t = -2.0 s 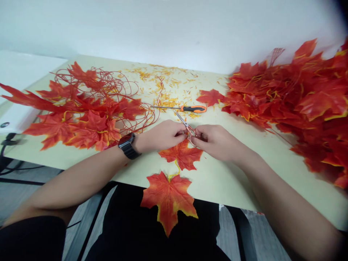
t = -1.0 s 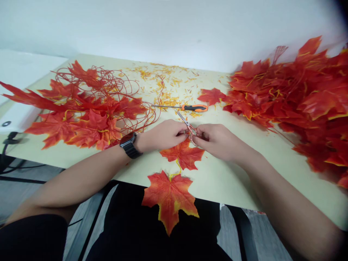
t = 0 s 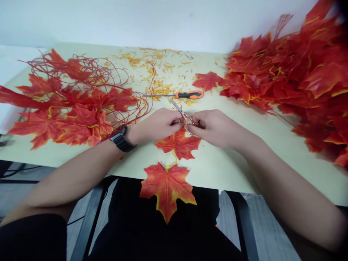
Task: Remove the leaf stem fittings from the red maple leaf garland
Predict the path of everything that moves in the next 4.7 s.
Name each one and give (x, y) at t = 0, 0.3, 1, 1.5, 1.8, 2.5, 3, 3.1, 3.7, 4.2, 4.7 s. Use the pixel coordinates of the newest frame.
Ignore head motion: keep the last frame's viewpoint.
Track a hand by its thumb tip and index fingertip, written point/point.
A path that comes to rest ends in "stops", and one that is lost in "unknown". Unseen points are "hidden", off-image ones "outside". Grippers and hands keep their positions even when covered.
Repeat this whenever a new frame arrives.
rose-gold scissors: (184, 117) (183, 117) (184, 116) (183, 116) (183, 116) (184, 116) (184, 116) (184, 116) (185, 116) (184, 114) (225, 67)
right hand: (188, 126)/(201, 131) (189, 126)/(201, 130) (188, 125)/(200, 130) (188, 125)/(201, 130) (188, 125)/(200, 129) (189, 126)/(200, 131) (187, 128)/(202, 132) (187, 128)/(201, 133) (190, 132)/(203, 135) (192, 124)/(202, 128) (220, 79)/(228, 98)

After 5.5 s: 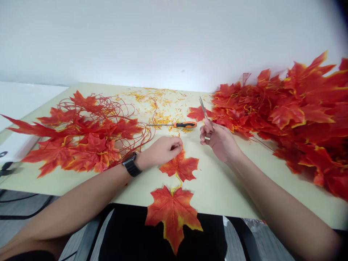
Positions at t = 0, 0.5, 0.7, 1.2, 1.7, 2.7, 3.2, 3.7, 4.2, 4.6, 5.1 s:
rose-gold scissors: (207, 119) (209, 119) (210, 119) (213, 117) (215, 117) (210, 120) (181, 140) (182, 142) stops
two-leaf red maple sprig: (174, 194) (179, 187) (181, 182) (182, 179) (182, 179) (182, 186) (182, 192) stops
left hand: (182, 149)/(180, 153) (180, 140)/(178, 145) (178, 136)/(176, 140) (177, 134)/(176, 137) (178, 134)/(176, 136) (181, 141)/(178, 146) (179, 146)/(176, 152) stops
right hand: (204, 120)/(211, 134) (200, 123)/(205, 135) (198, 125)/(201, 132) (205, 119)/(211, 132) (206, 118)/(215, 132) (203, 122)/(210, 134) (188, 147)/(197, 151) (189, 147)/(197, 151) (188, 148)/(196, 152) (188, 148)/(198, 152) (187, 150)/(196, 154)

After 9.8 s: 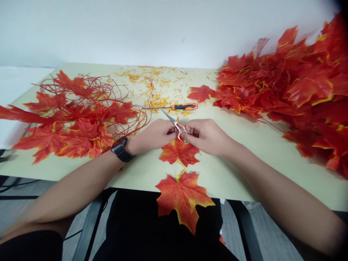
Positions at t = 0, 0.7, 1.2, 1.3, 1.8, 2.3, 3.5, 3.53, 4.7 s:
rose-gold scissors: (178, 126) (178, 126) (179, 127) (179, 125) (222, 87) (216, 93) (216, 91) (215, 92) (232, 87)
two-leaf red maple sprig: (179, 180) (179, 180) (180, 180) (180, 180) (180, 181) (179, 180) (191, 159) (191, 159) (191, 154)
left hand: (177, 133)/(172, 138) (176, 133)/(171, 138) (176, 133)/(170, 137) (177, 134)/(171, 138) (176, 134)/(178, 137) (176, 133)/(178, 137) (171, 119)/(170, 123) (171, 119)/(170, 123) (170, 113)/(172, 114)
right hand: (184, 134)/(192, 139) (185, 137)/(193, 140) (187, 136)/(193, 138) (186, 132)/(195, 136) (210, 96)/(211, 109) (202, 98)/(204, 112) (199, 101)/(204, 114) (199, 102)/(204, 115) (215, 87)/(220, 106)

